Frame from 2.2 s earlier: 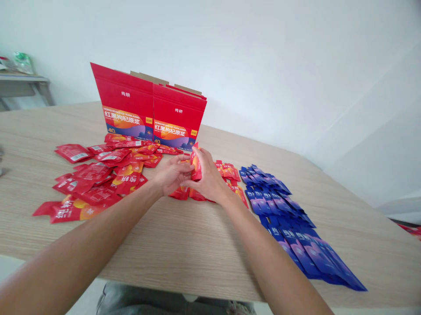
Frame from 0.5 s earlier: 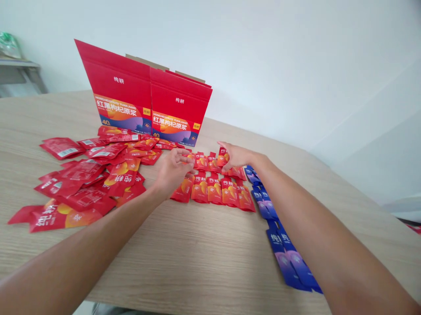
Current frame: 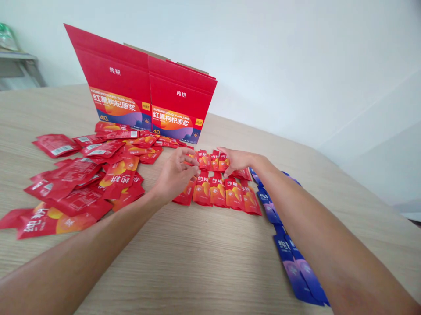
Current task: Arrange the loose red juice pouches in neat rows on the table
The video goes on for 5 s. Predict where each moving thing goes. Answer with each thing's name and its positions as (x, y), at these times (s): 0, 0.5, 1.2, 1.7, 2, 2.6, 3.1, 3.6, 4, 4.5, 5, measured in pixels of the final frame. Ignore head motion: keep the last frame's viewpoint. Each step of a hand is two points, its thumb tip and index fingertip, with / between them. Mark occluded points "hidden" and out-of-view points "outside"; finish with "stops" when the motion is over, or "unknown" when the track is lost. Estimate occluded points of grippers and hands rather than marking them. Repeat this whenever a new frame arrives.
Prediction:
red juice pouch: hidden hidden hidden (143, 137) (142, 132) (215, 161) (194, 168) (192, 184) (201, 173) (218, 151) (212, 160)
left hand: (199, 169)/(194, 155) (195, 168)/(192, 155) (155, 152)/(151, 145) (148, 146)/(144, 145) (140, 140)/(135, 139) (207, 171)/(203, 155) (209, 169)/(209, 152) (204, 160)/(205, 150) (203, 165)/(200, 152) (181, 155)/(171, 143) (183, 155)/(173, 142)
right hand: (223, 178)/(214, 148) (222, 177)/(215, 146) (165, 206)/(158, 172) (167, 208)/(160, 175) (169, 204)/(162, 175) (228, 135)/(224, 159) (212, 145)/(208, 144) (190, 203)/(177, 155) (200, 187)/(190, 139) (215, 164)/(215, 130) (209, 174)/(209, 142)

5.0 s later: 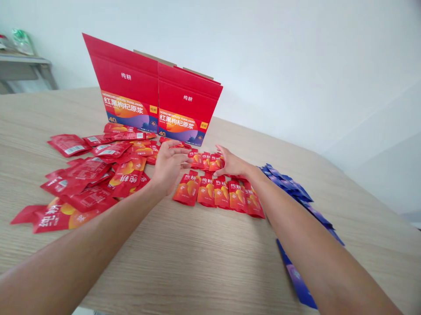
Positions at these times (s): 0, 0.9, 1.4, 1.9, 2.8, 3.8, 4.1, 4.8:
red juice pouch: hidden (176, 145) (176, 145) (176, 146) (210, 160) (194, 184) (195, 185) (214, 156)
left hand: (189, 157)/(180, 144) (164, 139)/(160, 124) (178, 152)/(174, 141) (181, 150)/(173, 146) (214, 162)/(213, 162) (205, 174)/(208, 164) (206, 167)/(206, 164) (191, 167)/(194, 161)
right hand: (213, 176)/(213, 145) (162, 219)/(153, 196) (152, 228)/(143, 208) (157, 222)/(147, 201) (204, 177)/(210, 168) (189, 202)/(184, 162) (191, 200)/(183, 157) (210, 169)/(210, 138)

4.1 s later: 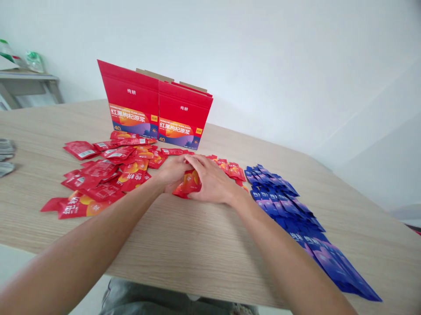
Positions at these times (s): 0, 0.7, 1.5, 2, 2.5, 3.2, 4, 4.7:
red juice pouch: (191, 179) (208, 157) (197, 160) (199, 159) stops
red juice pouch: hidden (167, 152) (167, 152) (167, 152) (167, 152) (165, 145) (215, 174) (223, 170)
left hand: (201, 164)/(200, 162) (188, 168)/(191, 163) (184, 165)/(190, 162) (183, 165)/(189, 162) (173, 156)/(175, 151) (169, 146)/(169, 143) (219, 177)/(218, 167) (225, 174)/(225, 160)
right hand: (189, 193)/(181, 157) (205, 169)/(204, 142) (195, 169)/(195, 145) (196, 171)/(195, 147) (179, 198)/(172, 174) (176, 206)/(169, 183) (207, 190)/(213, 153) (219, 184)/(221, 144)

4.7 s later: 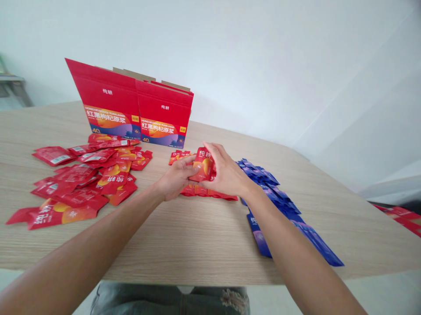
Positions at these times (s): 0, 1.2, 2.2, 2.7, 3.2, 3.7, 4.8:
red juice pouch: (203, 165) (224, 186) stops
red juice pouch: hidden hidden hidden hidden (110, 158) (178, 158) (198, 167)
left hand: (205, 169)/(206, 156) (178, 156)/(175, 150) (169, 161)/(171, 153) unknown
right hand: (201, 180)/(200, 141) (225, 201)/(221, 171) (183, 212)/(172, 186) (167, 222)/(158, 198) (169, 222)/(159, 200) (186, 185)/(190, 151) (197, 183)/(193, 147)

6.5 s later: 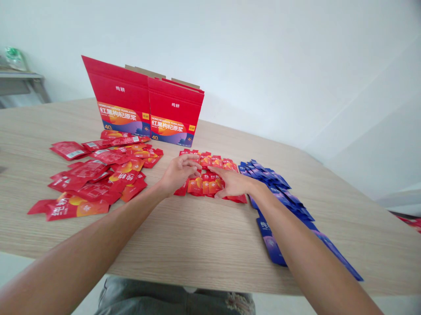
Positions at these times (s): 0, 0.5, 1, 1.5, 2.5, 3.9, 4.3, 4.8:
red juice pouch: hidden hidden (138, 160) (146, 147) (194, 170) (203, 182) (204, 182) (199, 182)
left hand: (199, 169)/(200, 160) (183, 162)/(189, 152) (146, 158)/(143, 151) (142, 149)/(140, 143) (204, 168)/(196, 165) (179, 193)/(185, 176) stops
right hand: (217, 197)/(206, 167) (203, 189)/(203, 159) (171, 217)/(163, 185) (172, 217)/(163, 188) (190, 188)/(191, 147) (200, 199)/(199, 164) (196, 199)/(196, 168) (191, 196)/(189, 170)

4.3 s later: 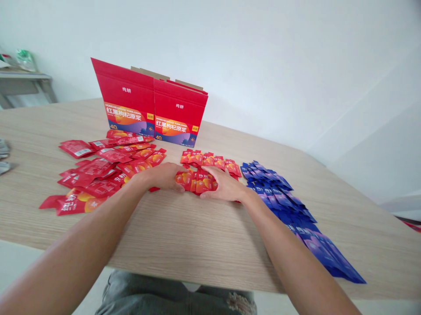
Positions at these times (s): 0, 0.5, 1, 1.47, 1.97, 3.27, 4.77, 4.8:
red juice pouch: hidden hidden (145, 180) (147, 177) hidden (189, 167) (190, 177) (190, 177)
left hand: (183, 191)/(189, 175) (183, 192)/(188, 176) (147, 174)/(147, 159) (148, 169)/(143, 163) unknown
right hand: (199, 198)/(199, 167) (194, 195)/(192, 169) (199, 181)/(206, 158) (201, 179)/(208, 159) (188, 171)/(199, 144) (184, 184)/(190, 144) (176, 207)/(180, 172) (176, 208)/(180, 172)

